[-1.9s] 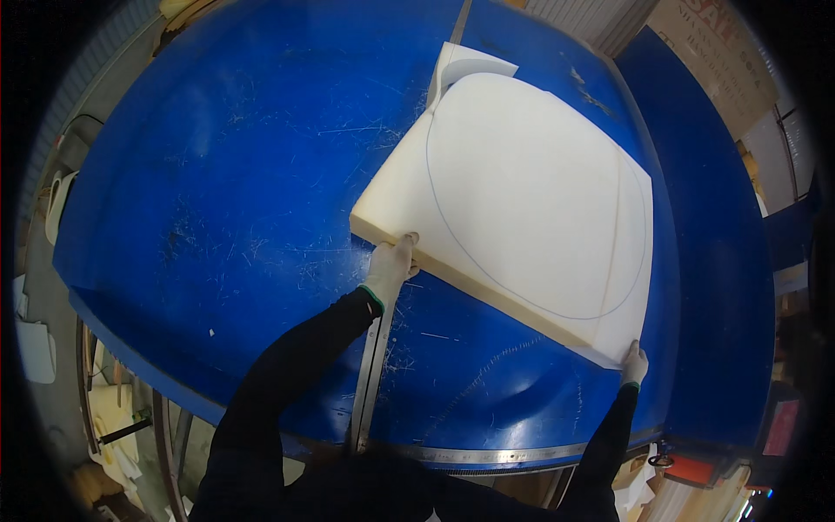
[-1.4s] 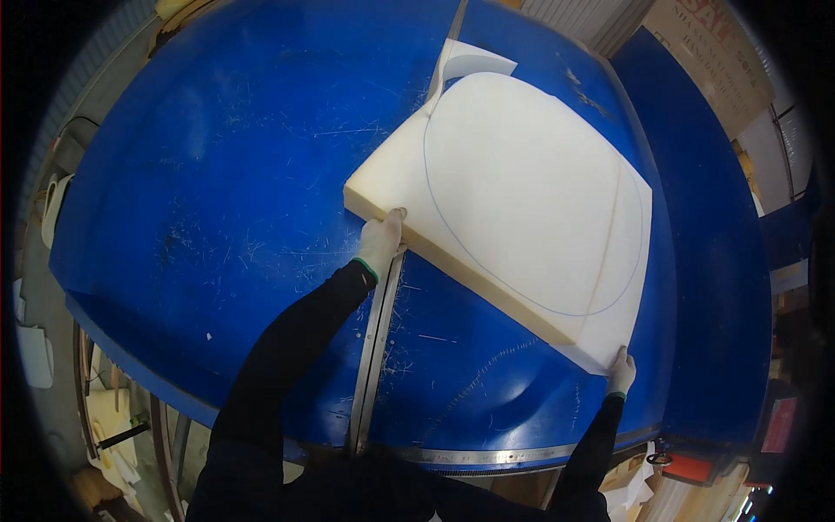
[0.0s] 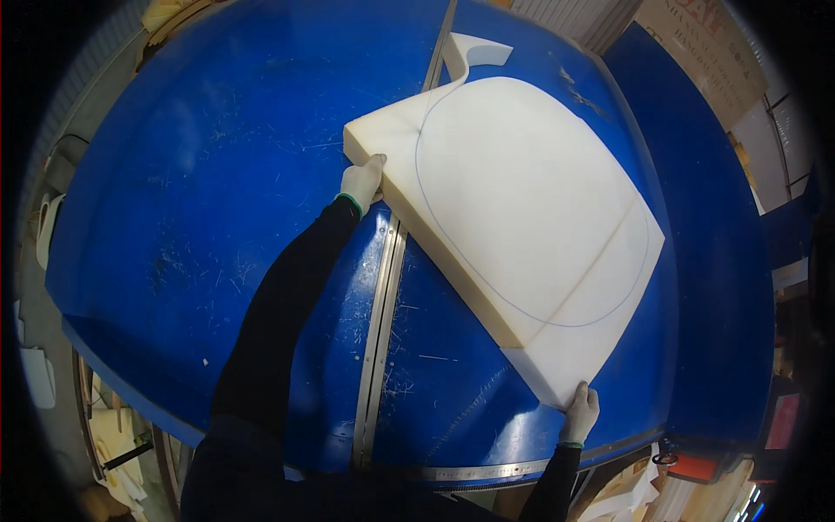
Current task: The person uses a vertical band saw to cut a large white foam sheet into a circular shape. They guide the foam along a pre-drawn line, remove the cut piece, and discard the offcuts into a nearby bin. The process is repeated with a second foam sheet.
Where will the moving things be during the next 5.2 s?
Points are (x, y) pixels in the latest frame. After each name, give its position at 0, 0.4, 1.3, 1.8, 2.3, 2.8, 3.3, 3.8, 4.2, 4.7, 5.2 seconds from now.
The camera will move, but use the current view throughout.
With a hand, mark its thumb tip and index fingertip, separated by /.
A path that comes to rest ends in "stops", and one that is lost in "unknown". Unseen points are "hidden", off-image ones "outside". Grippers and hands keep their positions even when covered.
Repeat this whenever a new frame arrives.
white foam sheet with drawn circle: (519, 206) (526, 204) (525, 205) (524, 208) (527, 216) (526, 221) (526, 225) (528, 227) (532, 234) stops
left hand: (383, 156)/(383, 170) (382, 141)/(383, 156) (445, 223)/(402, 198) (440, 215)/(398, 188) (432, 206)/(390, 185) (423, 195)/(377, 180) (418, 180)/(377, 172) (415, 211)/(381, 207) (421, 253)/(408, 260) (416, 243)/(403, 249) (409, 223)/(397, 231)
right hand: (587, 382)/(575, 394) (580, 381)/(566, 392) (620, 311)/(615, 321) (615, 321)/(607, 328) (604, 338)/(593, 344) (587, 359)/(576, 362) (572, 369)/(558, 373) (596, 367)/(573, 390) (612, 347)/(598, 354) (603, 357)/(590, 362) (594, 366)/(577, 372)

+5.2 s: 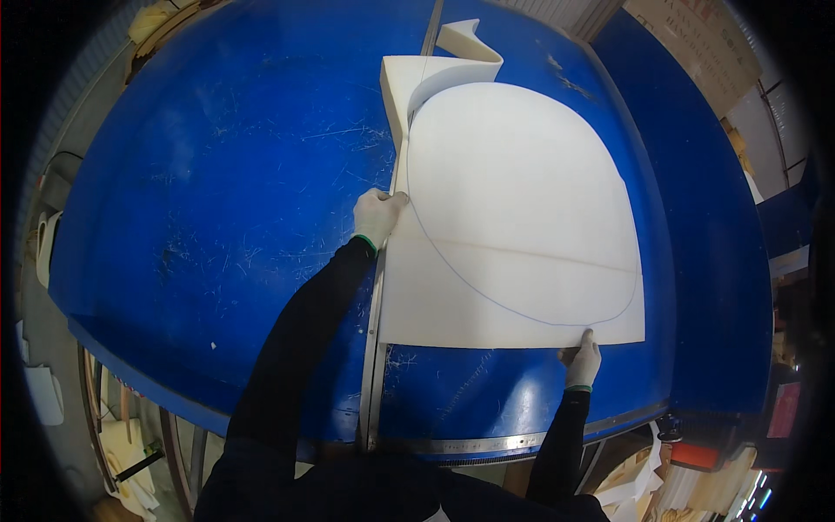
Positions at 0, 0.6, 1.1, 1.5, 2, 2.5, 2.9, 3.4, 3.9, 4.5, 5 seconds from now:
white foam sheet with drawn circle: (517, 204) (514, 205) (520, 212) (519, 213) (516, 213) (516, 218) (514, 221) (511, 224) (509, 228) stops
left hand: (405, 197)/(395, 206) (396, 181)/(378, 182) (433, 317)/(426, 330) (420, 302)/(415, 312) (411, 290)/(408, 304) (402, 272)/(398, 285) (385, 252)/(389, 274) (373, 222)/(375, 242) (363, 195)/(367, 217) (361, 168)/(364, 188) (363, 148)/(363, 169)
right hand: (594, 329)/(578, 338) (580, 336)/(562, 351) (635, 323)/(637, 334) (632, 330)/(632, 339) (628, 340)/(627, 348) (621, 349)/(619, 358) (608, 362)/(605, 371) (588, 375)/(585, 385) (564, 387)/(561, 397) (526, 401)/(525, 414) (497, 404)/(497, 414)

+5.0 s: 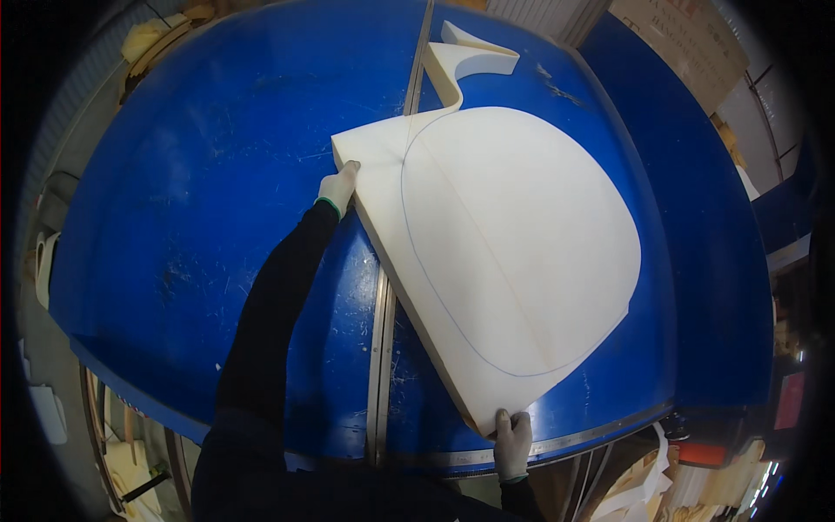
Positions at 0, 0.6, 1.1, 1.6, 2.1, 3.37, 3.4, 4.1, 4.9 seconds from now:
white foam sheet with drawn circle: (502, 238) (504, 241) (504, 240) (504, 235) (499, 226) (499, 223) (499, 223) (499, 222) (494, 212)
left hand: (355, 162)/(356, 183) (387, 238)/(373, 222) (383, 227)/(375, 215) (380, 209)/(377, 204) (373, 185)/(373, 183) (398, 272)/(388, 270) (398, 271)/(389, 270) (385, 246)/(381, 245) (377, 212)/(374, 212)
right hand: (503, 410)/(503, 420) (601, 326)/(591, 339) (593, 332)/(585, 337) (584, 336)/(574, 342) (573, 334)/(561, 344) (604, 301)/(597, 308) (604, 301)/(596, 308) (595, 310)/(587, 320) (585, 312)/(574, 318)

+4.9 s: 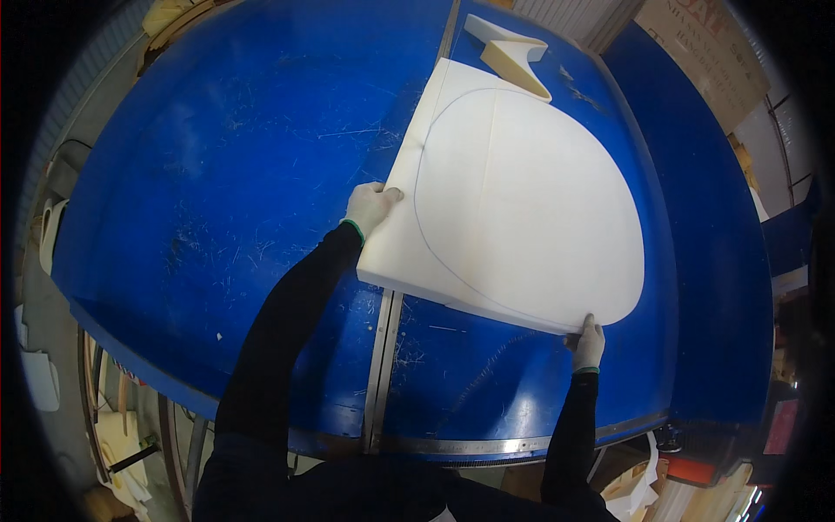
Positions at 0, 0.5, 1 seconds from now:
left hand: (397, 194)/(394, 195) (403, 178)/(398, 182) (401, 257)/(396, 269)
right hand: (592, 313)/(581, 319) (590, 305)/(579, 312) (629, 290)/(618, 302)

